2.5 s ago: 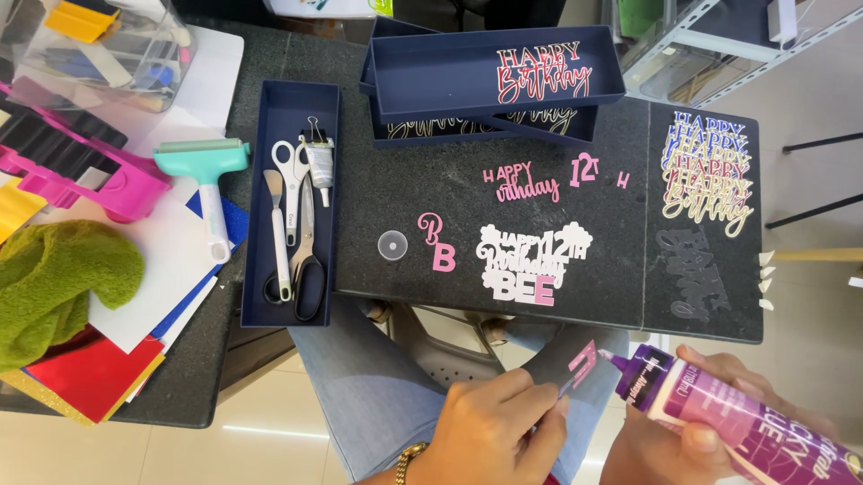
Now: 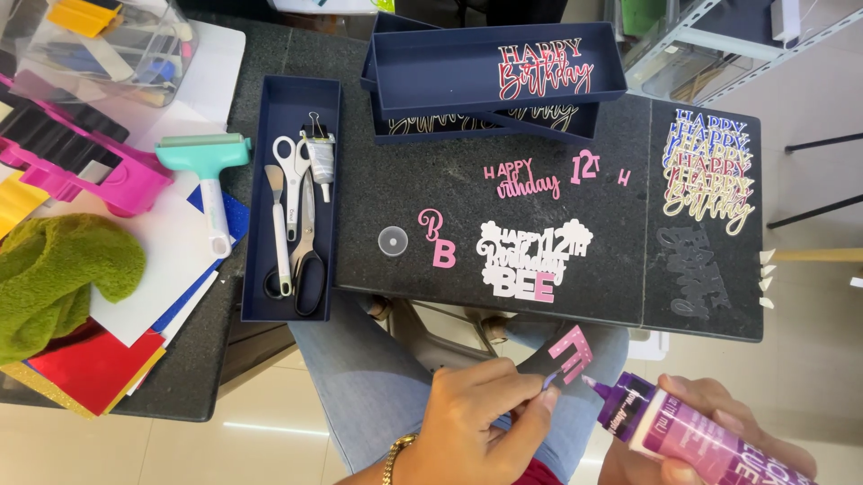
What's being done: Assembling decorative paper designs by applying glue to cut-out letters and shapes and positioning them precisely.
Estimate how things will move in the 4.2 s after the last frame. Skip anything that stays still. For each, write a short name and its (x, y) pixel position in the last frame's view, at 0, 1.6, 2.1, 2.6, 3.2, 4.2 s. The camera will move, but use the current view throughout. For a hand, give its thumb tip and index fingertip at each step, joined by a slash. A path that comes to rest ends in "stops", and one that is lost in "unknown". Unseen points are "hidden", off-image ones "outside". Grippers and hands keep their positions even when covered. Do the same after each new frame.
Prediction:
purple tacky glue bottle: (701, 442) (679, 443) (710, 439) (718, 352) (415, 211) (387, 232)
pink paper letter E: (572, 353) (571, 351) (572, 356) (465, 335) (338, 348) (342, 347)
lavender tweezers: (549, 381) (548, 381) (550, 385) (449, 363) (329, 380) (326, 365)
left hand: (546, 386)/(541, 406) (546, 388)/(541, 402) (547, 390)/(545, 405) (451, 371)/(458, 383) (331, 383)/(339, 406) (327, 365)/(348, 356)
right hand: (644, 416)/(695, 415) (663, 476)/(700, 414) (705, 421)/(707, 406) (655, 329)/(680, 316) (390, 225)/(409, 208) (374, 264)/(408, 218)

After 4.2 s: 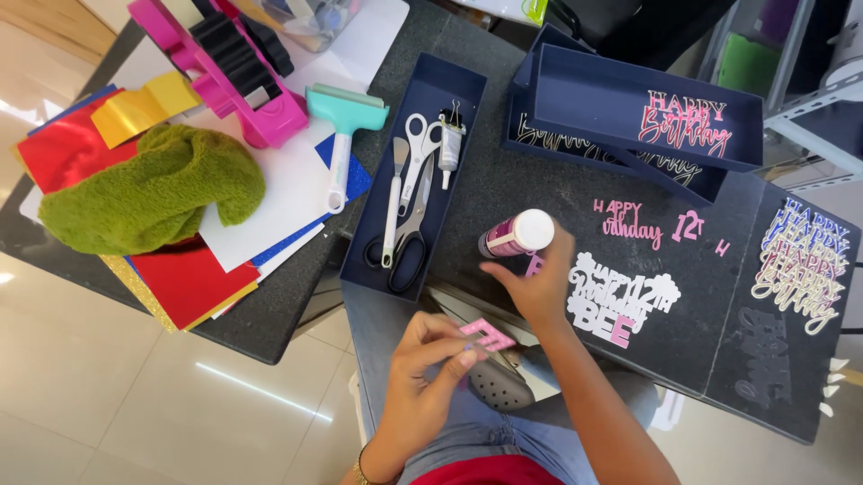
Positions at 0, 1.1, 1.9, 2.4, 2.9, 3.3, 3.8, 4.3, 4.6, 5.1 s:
pink paper letter E: (487, 337) (620, 345) (595, 326) (596, 325) (596, 324) (595, 324) (595, 323) (597, 323) (600, 321) (617, 311)
lavender tweezers: (467, 350) (651, 359) (627, 344) stops
left hand: (471, 350)/(487, 347) (597, 326)/(611, 312) (610, 308)/(616, 302) (612, 306)/(617, 301) (620, 310)/(623, 301) stops
right hand: (493, 262)/(539, 228) (659, 369)/(654, 365) (633, 353)/(632, 350) (636, 352)/(633, 349) (636, 352)/(632, 348) (635, 352)/(632, 349) (633, 352)/(631, 350) (634, 351)/(632, 349) (644, 353)/(645, 349) (624, 323)/(626, 312)

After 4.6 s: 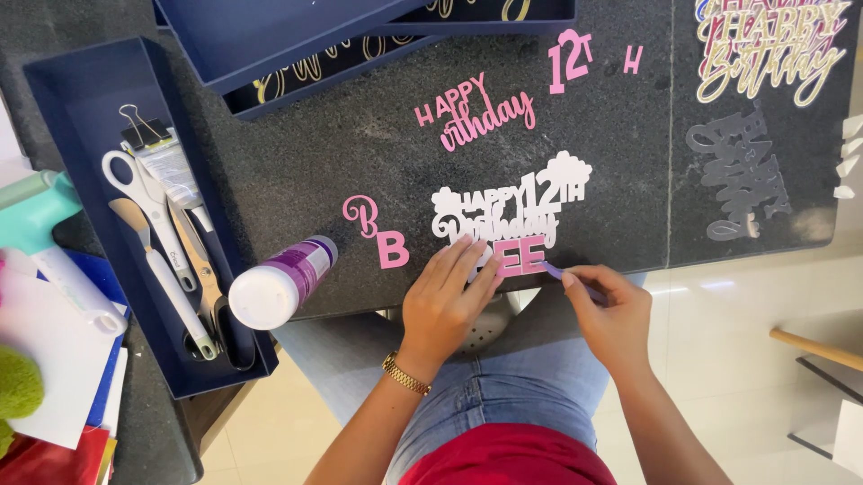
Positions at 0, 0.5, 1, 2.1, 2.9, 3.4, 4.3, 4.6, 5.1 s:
lavender tweezers: (557, 273) (537, 295) (544, 305) (537, 311) (544, 320) (545, 318) (538, 300) (552, 310) (595, 345)
left hand: (502, 270)/(500, 255) (502, 268)/(500, 252) (502, 267)/(501, 251) (504, 265)/(503, 250) (495, 280)/(506, 265) (485, 281)/(508, 263) (486, 282)/(506, 265) (488, 283)/(508, 265) (440, 307)/(399, 260)
right hand: (567, 277)/(565, 274) (521, 265)/(517, 251) (527, 268)/(519, 254) (522, 278)/(515, 263) (526, 281)/(518, 275) (525, 281)/(519, 275) (520, 269)/(515, 245) (525, 275)/(521, 257) (564, 306)/(555, 291)

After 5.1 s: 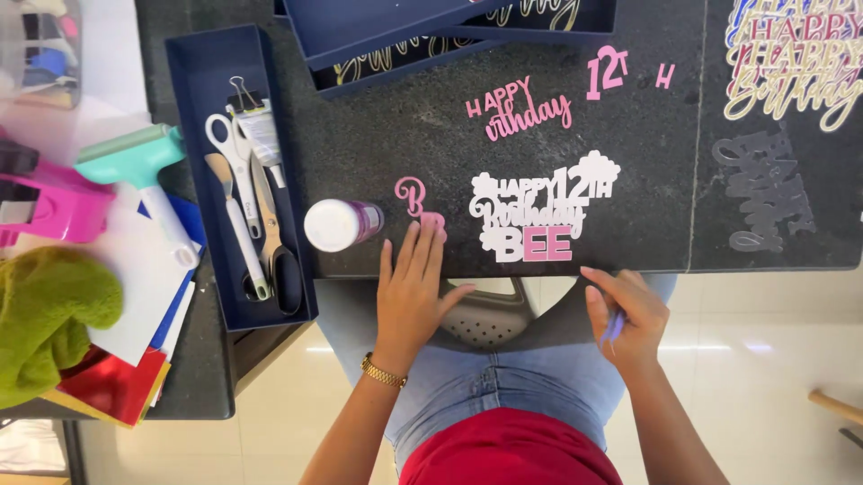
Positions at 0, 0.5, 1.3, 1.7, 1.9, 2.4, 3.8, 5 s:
purple tacky glue bottle: (343, 224) (343, 224) (343, 224) (343, 224) (343, 224) (343, 224) (356, 225) outside
lavender tweezers: (615, 326) (557, 313) (552, 372) (553, 374) (552, 375) (555, 375) (384, 291) (454, 462)
pink double-B paper cutout: (421, 209) (453, 279) (531, 356) (531, 357) (533, 357) (536, 348) (340, 246) (450, 429)
left hand: (473, 278)/(441, 230) (460, 322)/(468, 320) (501, 425)/(509, 424) (500, 426)/(507, 426) (503, 424)/(508, 424) (505, 415)/(509, 418) (358, 272)/(368, 270) (456, 468)/(461, 477)
right hand: (588, 287)/(581, 273) (566, 322)/(538, 308) (558, 385)/(535, 370) (558, 387)/(535, 376) (557, 388)/(535, 379) (562, 388)/(542, 378) (342, 249)/(329, 224) (666, 414)/(750, 445)

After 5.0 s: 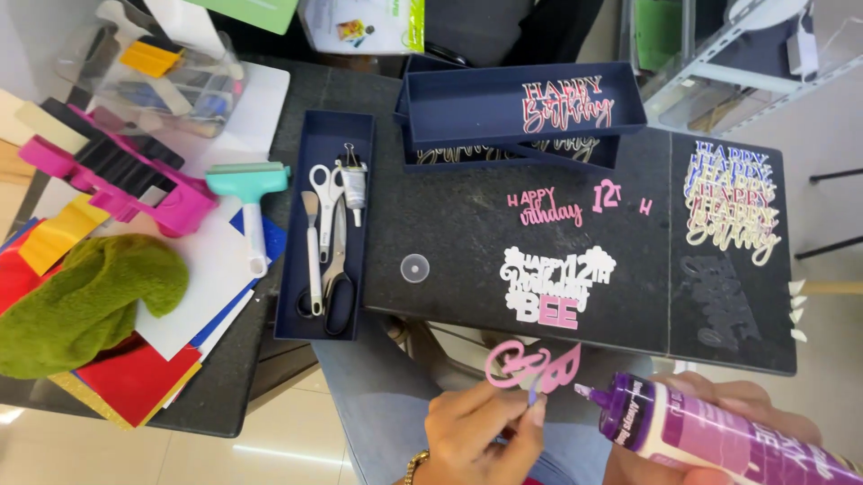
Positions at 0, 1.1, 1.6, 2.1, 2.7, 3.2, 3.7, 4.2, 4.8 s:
purple tacky glue bottle: (715, 438) (717, 457) (719, 455) (729, 454) (729, 454) (726, 463) (718, 474) (711, 475) (703, 478)
lavender tweezers: (533, 396) (570, 430) (568, 434) (565, 437) (564, 441) (552, 437) stops
pink double-B paper cutout: (534, 368) (571, 400) (569, 406) (567, 408) (566, 411) (556, 406) stops
left hand: (537, 398)/(536, 411) (566, 426)/(574, 429) (555, 427)/(567, 449) (559, 431)/(567, 455) (567, 434)/(567, 464) (559, 440)/(555, 456) stops
right hand: (675, 387)/(733, 407) (717, 474)/(690, 426) (732, 456)/(678, 397) (764, 453)/(691, 405) (760, 430)/(712, 429) (731, 447)/(682, 429) (709, 458)/(695, 440) outside/(699, 433) outside/(696, 432)

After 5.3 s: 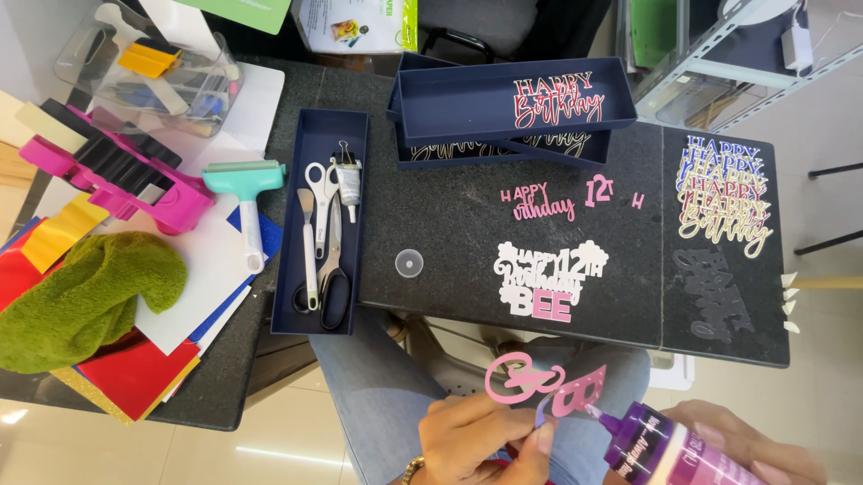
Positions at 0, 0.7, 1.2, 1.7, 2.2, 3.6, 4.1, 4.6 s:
lavender tweezers: (542, 415) (545, 424) (548, 425) (550, 424) (547, 423) (560, 438) stops
pink double-B paper cutout: (546, 384) (552, 392) (550, 392) (553, 391) (550, 388) (566, 408) stops
left hand: (549, 422)/(547, 433) (551, 430)/(545, 442) (552, 429)/(548, 441) (554, 428)/(547, 440) (553, 430)/(543, 441) (557, 429)/(571, 425) (551, 432)/(569, 423) (553, 436)/(560, 438)
right hand: (702, 457)/(676, 416) outside/(699, 406) (707, 479)/(684, 410) (699, 470)/(666, 423) outside/(670, 426) outside/(689, 404) (723, 439)/(682, 407) (732, 477)/(685, 414)

